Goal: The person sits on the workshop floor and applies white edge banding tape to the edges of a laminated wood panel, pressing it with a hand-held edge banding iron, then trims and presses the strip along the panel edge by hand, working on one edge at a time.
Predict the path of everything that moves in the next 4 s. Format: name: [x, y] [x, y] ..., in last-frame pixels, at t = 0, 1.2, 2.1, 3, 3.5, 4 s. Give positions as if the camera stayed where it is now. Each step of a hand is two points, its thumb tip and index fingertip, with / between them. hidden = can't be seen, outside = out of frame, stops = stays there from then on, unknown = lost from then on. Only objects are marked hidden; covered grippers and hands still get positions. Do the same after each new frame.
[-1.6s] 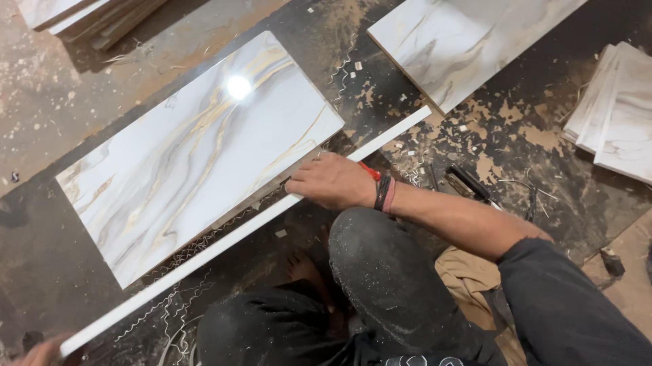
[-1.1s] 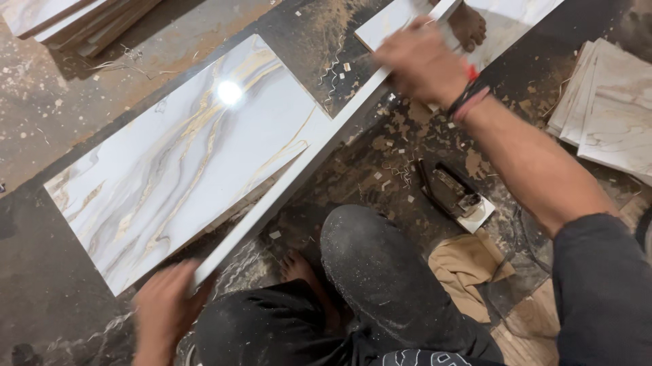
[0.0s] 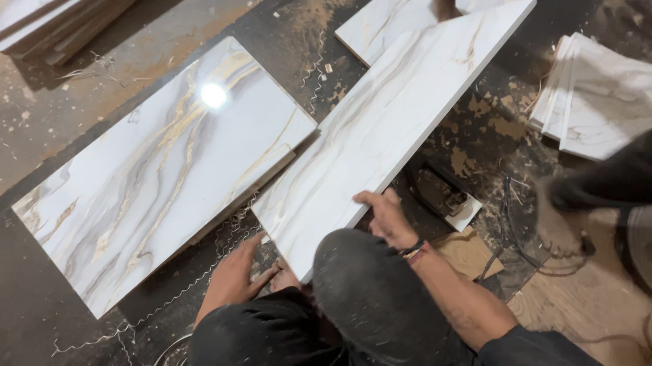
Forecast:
white marble-pattern laminated panel: [387, 132] [419, 55] stops
gold-veined marble laminated panel: [165, 175] [165, 175] [188, 168] [180, 237] [224, 242] hidden
left hand: [276, 271]/[264, 233] [254, 295]/[249, 281] [225, 247]/[193, 222] [96, 308]/[87, 306] outside outside
right hand: [363, 193]/[360, 197] [443, 82]/[452, 77] [296, 211]/[265, 180] [325, 126]/[308, 120] unknown

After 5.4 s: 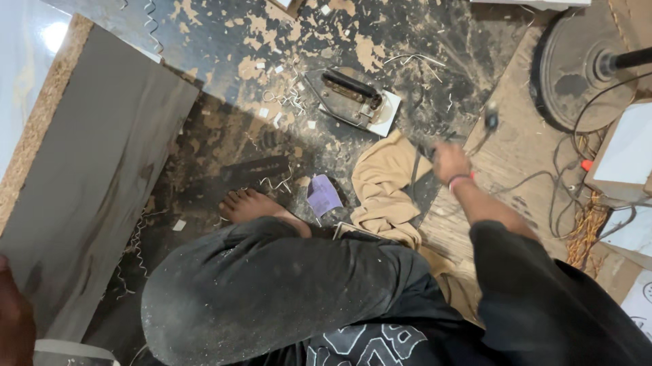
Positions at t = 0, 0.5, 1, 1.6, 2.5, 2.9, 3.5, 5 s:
gold-veined marble laminated panel: [87, 183] [87, 185] [87, 188] [89, 205] [7, 315] [13, 295] [42, 275] [72, 243]
white edge banding tape: [71, 353] [74, 353] [76, 353] [50, 359] outside outside outside outside
black power cord with plug: [464, 147] [474, 176] [474, 141] [394, 121] hidden hidden [388, 174] [388, 174]
right hand: [434, 157]/[431, 150] [477, 170]/[491, 147] [464, 140]/[475, 125] [393, 106]/[400, 82] [32, 236]/outside [35, 198]/[5, 191] [123, 0]/outside outside

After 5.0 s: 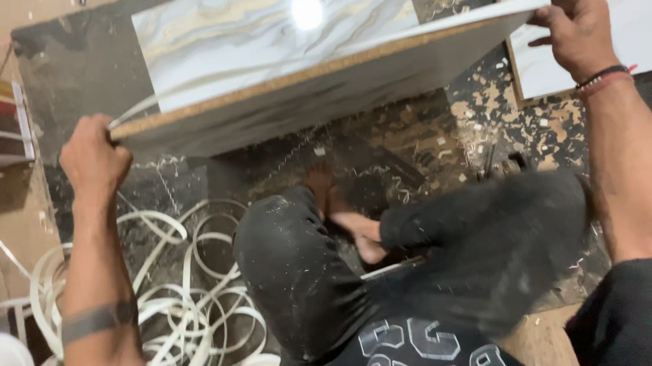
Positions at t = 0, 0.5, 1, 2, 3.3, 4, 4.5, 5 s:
gold-veined marble laminated panel: [321, 94] [331, 96] [317, 99] [311, 143] [330, 142] [306, 147] [292, 147] [289, 146]
white edge banding tape: [321, 59] [325, 63] [317, 72] [337, 119] [381, 103] [368, 105] [335, 115] [284, 129]
black-handled metal iron: [504, 166] [504, 166] [504, 166] [504, 166] [518, 187] [644, 87] [583, 64] [552, 64]
black power cord with plug: [533, 247] [533, 247] [533, 247] [533, 247] [533, 247] outside outside [626, 185]
left hand: [110, 143]/[112, 136] [113, 142]/[115, 133] [104, 155]/[111, 144] [290, 137]/[284, 97] [505, 87]/[495, 87] [511, 85]/[501, 79] [480, 89]/[464, 84] [105, 175]/[94, 157]

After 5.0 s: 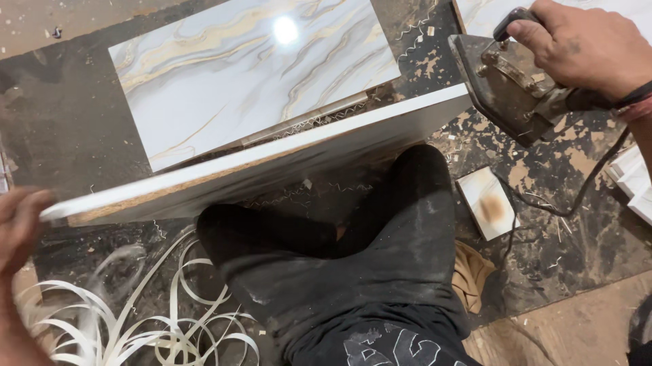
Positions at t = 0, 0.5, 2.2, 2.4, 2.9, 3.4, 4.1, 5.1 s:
gold-veined marble laminated panel: [270, 168] [269, 172] [276, 167] [286, 168] [303, 158] [275, 172] [305, 160] [274, 171]
white edge banding tape: [265, 151] [270, 157] [287, 148] [285, 148] [247, 163] [274, 155] [230, 170] [274, 156]
black-handled metal iron: [504, 86] [507, 88] [524, 76] [433, 104] [289, 154] [520, 75] [270, 160] [519, 76]
black power cord with plug: [581, 193] [584, 194] [579, 183] [524, 180] [366, 218] [555, 186] [370, 226] [570, 172]
left hand: [82, 210]/[70, 192] [367, 134]/[376, 112] [278, 156]/[274, 150] [278, 156]/[275, 149] [234, 174]/[226, 170] [233, 174]/[226, 169] [219, 178]/[211, 174] [205, 185]/[197, 178]
right hand: [514, 27]/[532, 26] [517, 31]/[530, 29] [547, 24]/[538, 13] [433, 54]/[452, 46] [251, 116]/[274, 95] [540, 17]/[546, 20] [236, 124]/[258, 102] [545, 45]/[533, 23]

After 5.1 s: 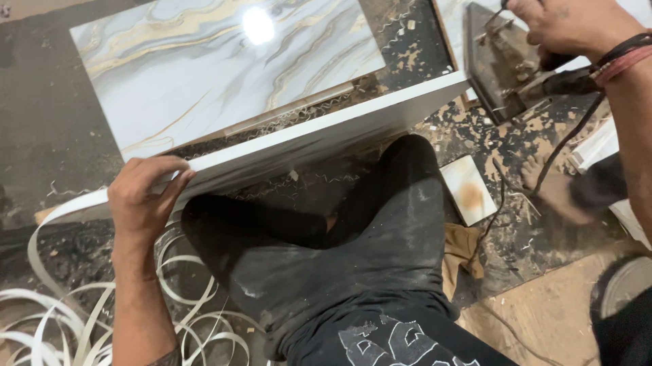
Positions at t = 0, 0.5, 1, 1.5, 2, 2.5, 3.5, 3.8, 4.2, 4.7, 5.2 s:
gold-veined marble laminated panel: [265, 158] [267, 165] [204, 217] [210, 210] [253, 170] [349, 137] [370, 133] [364, 140] [360, 132] [368, 139] [368, 139]
white edge banding tape: [265, 141] [160, 178] [14, 237] [16, 233] [130, 187] [276, 145] [190, 177] [152, 193] [148, 197] [2, 361] [105, 263]
black-handled metal iron: [506, 63] [256, 139] [151, 170] [150, 170] [215, 159] [403, 99] [275, 141] [242, 147] [246, 148] [248, 142] [247, 142]
black power cord with plug: [555, 153] [354, 217] [282, 232] [280, 232] [321, 232] [519, 219] [408, 230] [355, 243] [354, 249] [362, 251] [360, 244]
left hand: [191, 171]/[183, 164] [151, 180]/[144, 177] [73, 204]/[57, 187] [65, 198]/[63, 186] [75, 212]/[64, 196] [208, 175]/[202, 159] [219, 154]/[215, 149] [222, 147]/[225, 152] [233, 140]/[236, 146] [211, 127]/[212, 142] [180, 209]/[167, 207]
right hand: [527, 35]/[515, 14] [217, 92]/[246, 72] [73, 148]/[106, 124] [76, 146]/[105, 116] [167, 124]/[192, 98] [407, 55]/[427, 31] [243, 93]/[271, 75] [208, 101]/[238, 77] [229, 93]/[261, 79] [228, 87]/[260, 70] [220, 92]/[250, 78]

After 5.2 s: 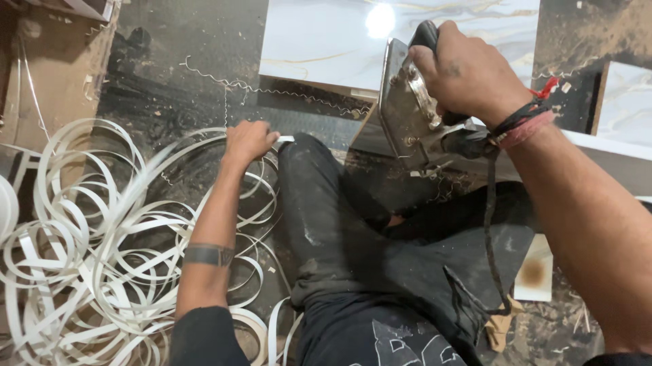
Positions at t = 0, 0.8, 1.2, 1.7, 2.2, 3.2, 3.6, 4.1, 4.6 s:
gold-veined marble laminated panel: [540, 163] [563, 156] [567, 160] [580, 169] [522, 163] [550, 170] [611, 160] [574, 149] [547, 143]
white edge banding tape: [219, 142] [155, 211] stops
black-handled metal iron: [418, 104] [586, 140] [404, 118] [521, 148] outside [564, 271] [564, 271] [564, 271] hidden
black power cord with plug: [491, 244] [642, 315] [507, 257] [585, 323] outside [545, 340] hidden hidden hidden
left hand: [278, 135]/[267, 128] [382, 127]/[383, 109] [369, 129]/[371, 118] [358, 133]/[356, 122] [333, 126]/[331, 113] [322, 140]/[325, 126] [344, 145]/[345, 136] [367, 145]/[367, 127] [369, 137]/[366, 122]
right hand: [417, 49]/[442, 52] [603, 92]/[620, 101] [391, 73]/[412, 64] [524, 107]/[538, 95] outside outside [426, 129]/[428, 81] [362, 112]/[366, 91] [477, 121]/[486, 88]

